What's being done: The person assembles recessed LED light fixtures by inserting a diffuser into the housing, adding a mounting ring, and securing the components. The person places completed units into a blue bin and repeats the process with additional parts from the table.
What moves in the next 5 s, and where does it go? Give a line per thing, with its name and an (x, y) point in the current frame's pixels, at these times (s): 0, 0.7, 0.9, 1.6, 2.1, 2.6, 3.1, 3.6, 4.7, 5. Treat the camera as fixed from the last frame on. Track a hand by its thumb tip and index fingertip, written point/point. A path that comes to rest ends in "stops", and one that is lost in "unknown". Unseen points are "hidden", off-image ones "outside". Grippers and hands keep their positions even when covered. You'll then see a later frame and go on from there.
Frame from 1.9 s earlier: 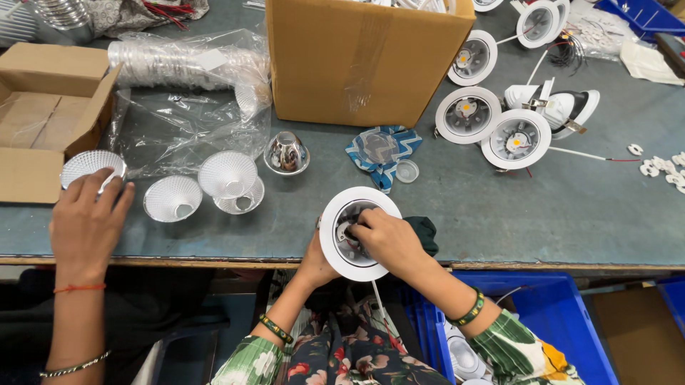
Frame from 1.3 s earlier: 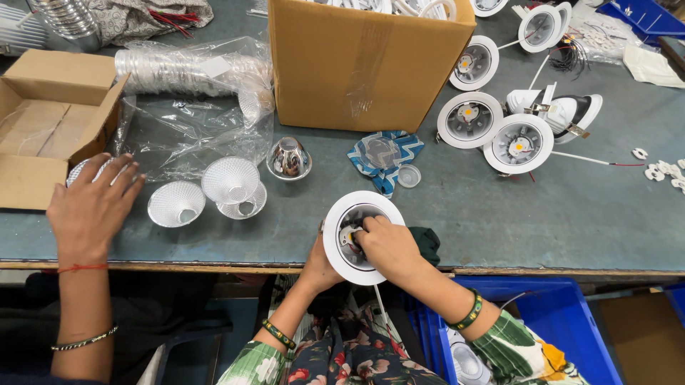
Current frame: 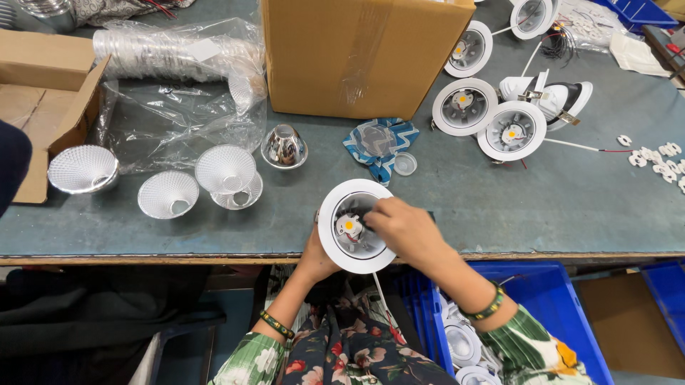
dark green cloth: (429, 218) (473, 203) (464, 211) stops
silver faceted reflector cup: (284, 147) (284, 147) (284, 147) (284, 147) (279, 149) (359, 113) (356, 217) stops
left hand: (361, 255)/(339, 208) (361, 252)/(342, 211) (361, 253)/(340, 210) (360, 253)/(335, 203) (359, 250)/(338, 206) (356, 253)/(341, 214) (356, 251)/(343, 219) stops
right hand: (375, 227)/(369, 219) (472, 179)/(476, 173) (467, 181)/(469, 176) (307, 175)/(267, 128) (293, 158)/(265, 138) (368, 126)/(371, 83) (360, 249)/(377, 224) (361, 247)/(368, 233) (358, 252)/(359, 214) (361, 252)/(359, 219)

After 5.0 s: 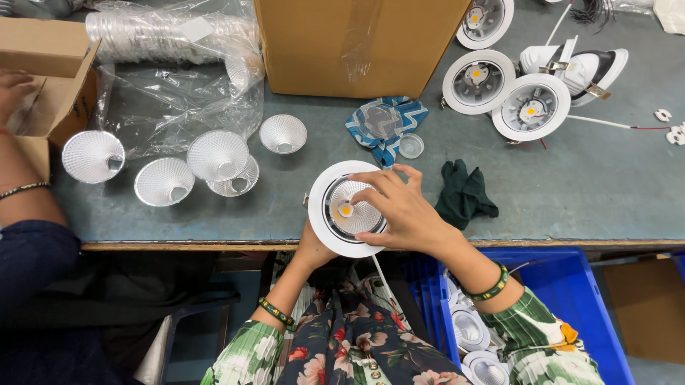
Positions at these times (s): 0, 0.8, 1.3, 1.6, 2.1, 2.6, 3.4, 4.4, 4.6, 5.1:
right hand: (359, 239)/(357, 204) (365, 239)/(361, 213) (364, 237)/(361, 213) (362, 235)/(350, 200) (358, 236)/(352, 188) (361, 237)/(355, 185) (365, 234)/(348, 198) (364, 235)/(346, 200) (367, 236)/(346, 202) (365, 239)/(353, 200)

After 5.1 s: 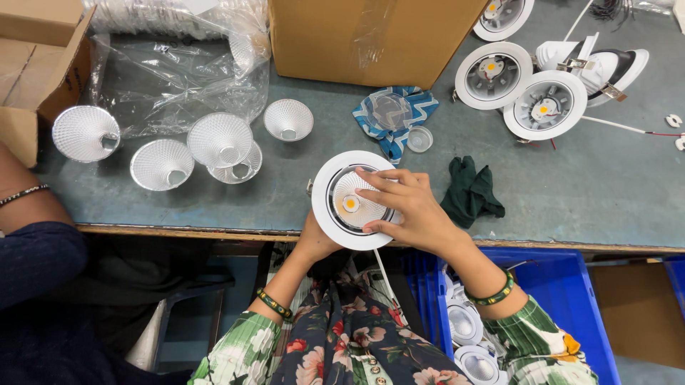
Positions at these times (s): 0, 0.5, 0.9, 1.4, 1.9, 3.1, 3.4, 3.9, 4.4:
right hand: (368, 235)/(358, 195) (370, 235)/(361, 190) (405, 202)/(410, 166) (431, 184)/(431, 173) outside outside outside outside outside

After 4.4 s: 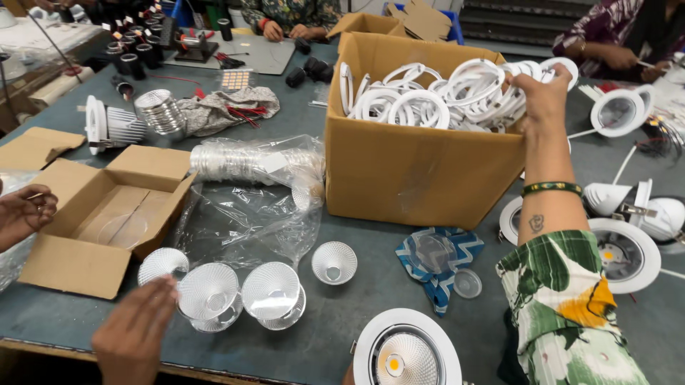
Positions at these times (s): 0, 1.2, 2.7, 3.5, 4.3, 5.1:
white round LED light housing: (407, 361) (380, 354) (364, 345) (352, 352) (385, 359) (394, 370)
silver faceted reflector cup: (407, 361) (381, 352) (365, 343) (354, 349) (385, 357) (396, 368)
bunch of white plastic rings: (527, 83) (641, 196) (571, 302) (556, 304) stops
white plastic mounting ring: hidden hidden hidden (623, 374) (651, 365) outside
left hand: (169, 308)/(175, 287) (374, 372)/(371, 353) outside/(363, 345) outside/(372, 340) outside/(380, 355) outside/(375, 353)
right hand: (510, 73)/(556, 47) (627, 181)/(649, 124) (590, 292)/(600, 268) (632, 338)/(633, 328) (625, 376)/(646, 330) outside/(472, 344)

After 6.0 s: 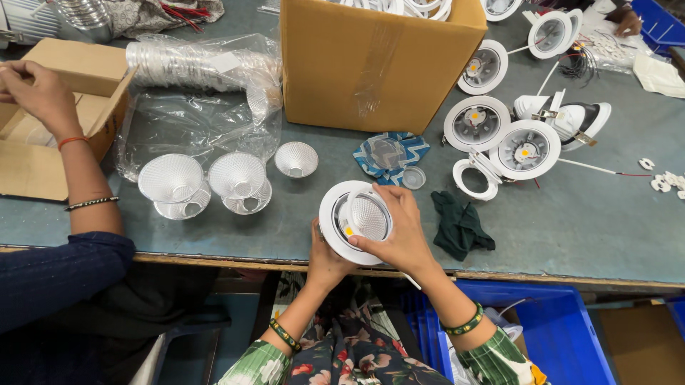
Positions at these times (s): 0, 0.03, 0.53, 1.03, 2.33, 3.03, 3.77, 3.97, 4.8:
silver faceted reflector cup: (361, 219) (361, 220) (362, 221) (357, 222) (360, 229) (359, 230) stops
white plastic mounting ring: (368, 215) (369, 215) (367, 218) (360, 218) (361, 229) (361, 230) (359, 230) stops
left hand: (367, 249)/(335, 213) (367, 249)/(334, 213) (372, 256)/(334, 213) (373, 259)/(334, 213) (369, 259)/(331, 217) (362, 258)/(333, 222) (359, 255)/(332, 221) (363, 257)/(331, 221) (357, 262)/(337, 227)
right hand: (351, 243)/(375, 189) (351, 243)/(375, 190) (349, 244)/(374, 193) (338, 243)/(373, 193) (346, 229)/(391, 163) (345, 266)/(355, 229) (343, 266)/(361, 221) (353, 242)/(382, 179) unknown

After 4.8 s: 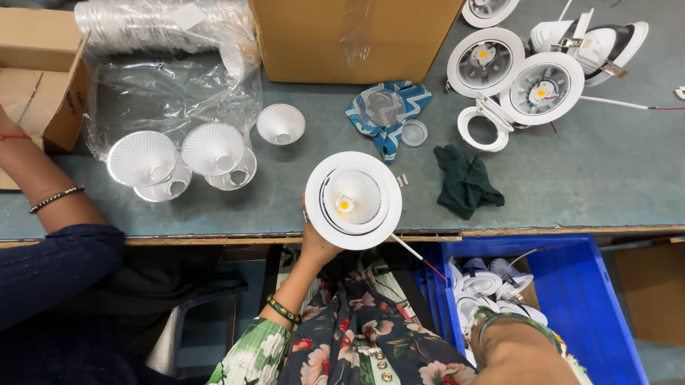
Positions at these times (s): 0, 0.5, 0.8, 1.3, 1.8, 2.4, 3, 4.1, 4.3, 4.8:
white round LED light housing: (353, 200) (352, 201) (352, 199) (351, 197) (351, 198) (355, 204) (354, 203) (365, 211) (367, 205) (374, 188)
silver faceted reflector cup: (353, 197) (352, 198) (353, 196) (351, 194) (352, 195) hidden hidden (367, 208) (368, 203) hidden
white plastic mounting ring: (354, 198) (353, 198) (354, 196) (354, 194) (353, 196) (355, 201) (355, 201) (367, 209) (368, 204) hidden
left hand: (358, 227)/(334, 193) (357, 226)/(325, 191) (359, 226)/(327, 191) (361, 223)/(344, 194) (363, 226)/(342, 192) (364, 229)/(333, 189) (360, 230)/(326, 187) (366, 234)/(335, 187) (371, 232)/(336, 188) (383, 234)/(348, 168)

